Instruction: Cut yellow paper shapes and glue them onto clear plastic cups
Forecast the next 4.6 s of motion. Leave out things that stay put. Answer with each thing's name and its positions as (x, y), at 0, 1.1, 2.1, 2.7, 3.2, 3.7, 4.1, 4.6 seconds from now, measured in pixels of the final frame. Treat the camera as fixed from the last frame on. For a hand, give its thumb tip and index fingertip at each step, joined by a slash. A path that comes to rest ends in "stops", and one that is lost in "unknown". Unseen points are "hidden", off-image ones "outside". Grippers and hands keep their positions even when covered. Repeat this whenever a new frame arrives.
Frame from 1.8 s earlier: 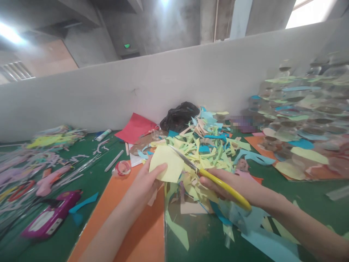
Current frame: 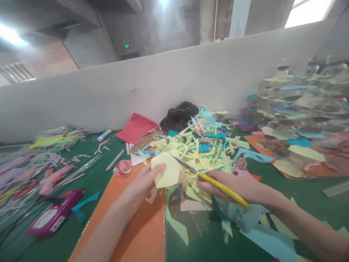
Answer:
clear plastic cup with yellow paper top: (166, 170) (166, 170) (172, 175) (172, 169) (169, 170) (174, 174) (171, 171) (174, 173)
scissors with yellow and red handles: (202, 176) hidden (207, 178) (207, 174) (210, 175) (210, 174) (211, 173) hidden
left hand: (167, 164)/(165, 172) (170, 167)/(171, 169) (173, 173)/(173, 167) (174, 169)/(174, 166) (173, 168)/(173, 166) (175, 172)/(175, 172) (171, 169)/(171, 164) (175, 168)/(174, 162)

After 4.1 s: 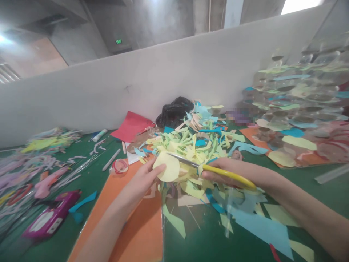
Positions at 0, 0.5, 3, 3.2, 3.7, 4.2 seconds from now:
left hand: (166, 166)/(167, 161) (170, 165)/(169, 159) (170, 164)/(170, 162) (174, 166)/(173, 160) (170, 164)/(169, 158) (169, 164)/(167, 158)

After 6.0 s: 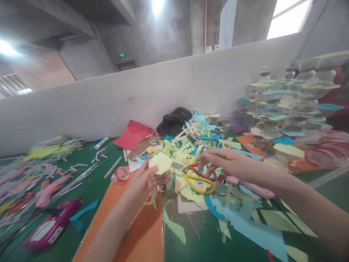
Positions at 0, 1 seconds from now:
clear plastic cup with yellow paper top: (160, 165) (172, 179)
left hand: (162, 166)/(161, 160) (170, 170)/(165, 166)
right hand: (200, 155)/(198, 166) (200, 160)/(197, 173)

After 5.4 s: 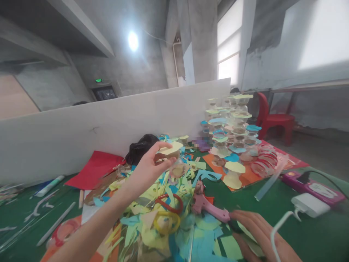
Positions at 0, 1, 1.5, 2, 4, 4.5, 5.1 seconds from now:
clear plastic cup with yellow paper top: (171, 153) (169, 160) (163, 164) (147, 160) (179, 130) stops
left hand: (175, 157)/(171, 149) (173, 163)/(169, 154) (167, 166)/(163, 157) (150, 161)/(146, 154) (181, 131)/(179, 127) (169, 123)/(168, 117) (52, 238)/(45, 230)
right hand: (230, 227)/(225, 212) (169, 185)/(170, 183) (164, 185)/(166, 191) (168, 195)/(171, 204) (198, 180)/(198, 192) (201, 186)/(197, 193) (203, 201)/(205, 201)

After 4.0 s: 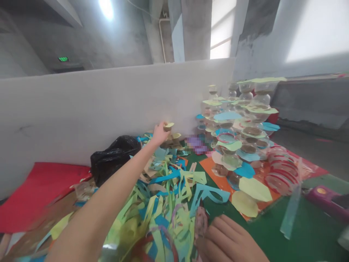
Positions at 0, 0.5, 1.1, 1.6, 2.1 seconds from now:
left hand: (170, 129)/(167, 124) (151, 123)/(149, 112) unknown
right hand: (207, 235)/(205, 248) (216, 254)/outside outside (226, 260)/outside outside

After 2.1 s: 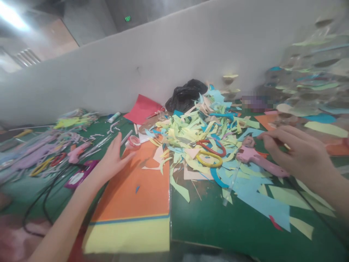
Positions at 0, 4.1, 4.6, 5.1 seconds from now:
large yellow paper sheet: (128, 236) hidden hidden (178, 134)
right hand: (266, 138)/(264, 143) (152, 158)/(148, 152) unknown

